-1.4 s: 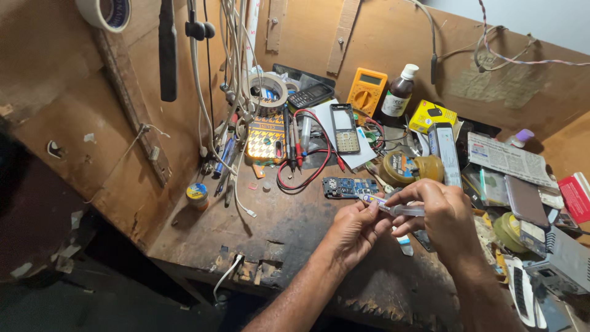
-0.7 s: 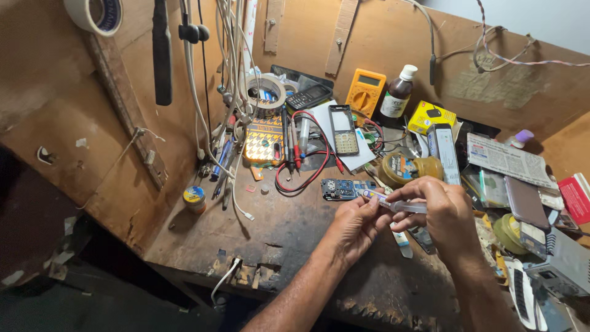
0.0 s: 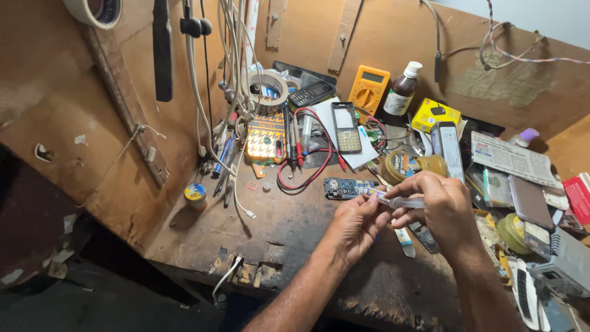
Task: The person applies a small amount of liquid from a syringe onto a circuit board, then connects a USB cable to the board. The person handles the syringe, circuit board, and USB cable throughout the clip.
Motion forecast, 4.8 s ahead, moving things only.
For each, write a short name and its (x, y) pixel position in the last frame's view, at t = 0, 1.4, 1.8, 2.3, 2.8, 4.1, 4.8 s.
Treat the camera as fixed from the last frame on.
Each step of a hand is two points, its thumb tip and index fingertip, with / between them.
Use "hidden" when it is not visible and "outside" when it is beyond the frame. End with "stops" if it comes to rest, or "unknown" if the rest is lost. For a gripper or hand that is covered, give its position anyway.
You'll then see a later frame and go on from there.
syringe barrel with purple label: (376, 195) (377, 197) (383, 198) (385, 203) (383, 202) (361, 215) (391, 207)
clear plastic syringe plunger: (408, 203) (406, 205) (418, 216) (419, 240) (398, 247) (414, 250) hidden
left hand: (372, 194)/(385, 192) (371, 195)/(384, 191) (381, 196)/(390, 191) (380, 197)/(386, 192) (390, 203)/(384, 199) (371, 214)/(359, 216) (354, 198)/(345, 191)
right hand: (420, 179)/(395, 193) (419, 179)/(392, 195) (434, 189)/(405, 199) (412, 235)/(409, 227) (404, 249)/(395, 249) (404, 244)/(415, 233) (390, 219)/(397, 206)

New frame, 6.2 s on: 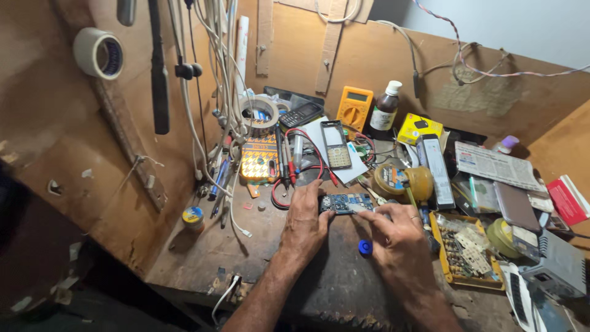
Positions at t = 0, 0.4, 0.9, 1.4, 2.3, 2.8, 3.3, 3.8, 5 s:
syringe barrel with purple label: (367, 216) (367, 216) (375, 219) (375, 221) (391, 217) (398, 216) (395, 225) (363, 213) (386, 224)
clear plastic syringe plunger: hidden hidden hidden hidden (397, 252) (397, 252) (397, 252) (397, 252) (417, 257)
left hand: (330, 212)/(319, 179) (329, 212)/(318, 179) (330, 213)/(318, 180) (329, 212)/(318, 180) (327, 210)/(314, 181) (334, 209)/(334, 190) (375, 212)/(386, 226) (352, 204)/(356, 211) (386, 217)/(393, 220)
right hand: (365, 236)/(362, 211) (370, 228)/(361, 212) (367, 221)/(366, 204) (373, 227)/(369, 210) (392, 226)/(394, 209) (399, 224)/(408, 213) (391, 231)/(397, 213) (415, 258)/(422, 259) (420, 279)/(428, 269)

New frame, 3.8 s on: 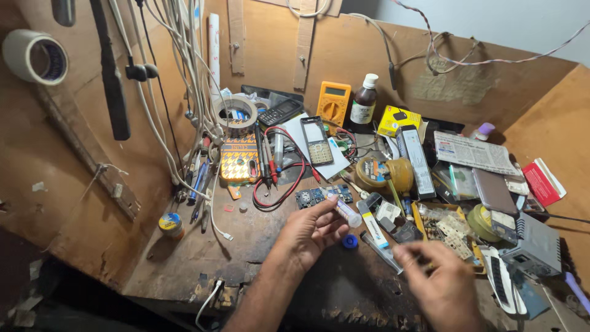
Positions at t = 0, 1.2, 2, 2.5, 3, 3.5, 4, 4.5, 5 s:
syringe barrel with purple label: (343, 208) (365, 218) (364, 218) (355, 216) stops
clear plastic syringe plunger: (381, 252) (390, 251) (377, 249) (369, 253) stops
left hand: (332, 200)/(336, 207) (365, 211)/(372, 214) (360, 214)/(372, 214) (356, 213)/(364, 217) stops
right hand: (394, 249)/(402, 250) (400, 270)/(408, 260) (401, 271)/(391, 221) (394, 264)/(372, 223) (392, 277)/(368, 245) (388, 268)/(368, 242) (391, 267)/(371, 242) stops

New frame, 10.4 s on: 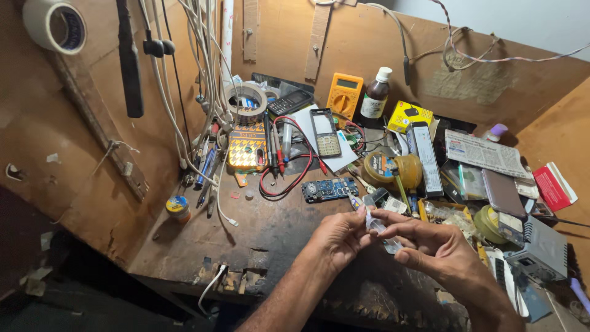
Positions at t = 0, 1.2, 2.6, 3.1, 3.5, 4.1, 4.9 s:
syringe barrel with purple label: (363, 211) (371, 204) (368, 214) (368, 211) (367, 214) (371, 220) (349, 209)
clear plastic syringe plunger: (389, 243) (414, 236) (405, 245) (426, 257) (424, 260) (413, 257) (409, 256)
left hand: (362, 207)/(371, 209) (369, 198)/(377, 202) (364, 213)/(373, 211) (358, 209)/(366, 205) (363, 212)/(375, 211) (366, 215)/(375, 214) (346, 205)/(355, 205)
right hand: (399, 257)/(382, 238) (411, 243)/(421, 226) (405, 254)/(411, 238) (434, 260)/(435, 254) (426, 262)/(431, 254) (407, 260)/(417, 256) (408, 258)/(418, 254)

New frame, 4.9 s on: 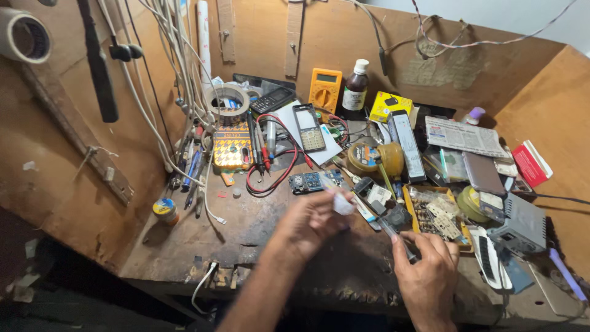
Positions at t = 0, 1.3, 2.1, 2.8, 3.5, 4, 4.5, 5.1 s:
syringe barrel with purple label: (336, 196) (315, 193) (321, 197) (324, 197) (325, 196) (318, 194) (322, 195) (314, 191)
clear plastic syringe plunger: (396, 238) (403, 249) stops
blue syringe cap: hidden (331, 209) (332, 215) (336, 215) (337, 216) (341, 212) (344, 209) (339, 198)
left hand: (333, 193)/(343, 192) (318, 188)/(325, 193) (320, 193)/(328, 195) (324, 194)/(331, 199) (325, 195)/(332, 199) (322, 192)/(324, 193) stops
right hand: (396, 240)/(406, 236) (339, 213)/(337, 199) (341, 221)/(342, 211) (342, 218)/(344, 211) (340, 214)/(338, 204) (340, 220)/(347, 193) (345, 213)/(349, 199) (341, 207)/(344, 194)

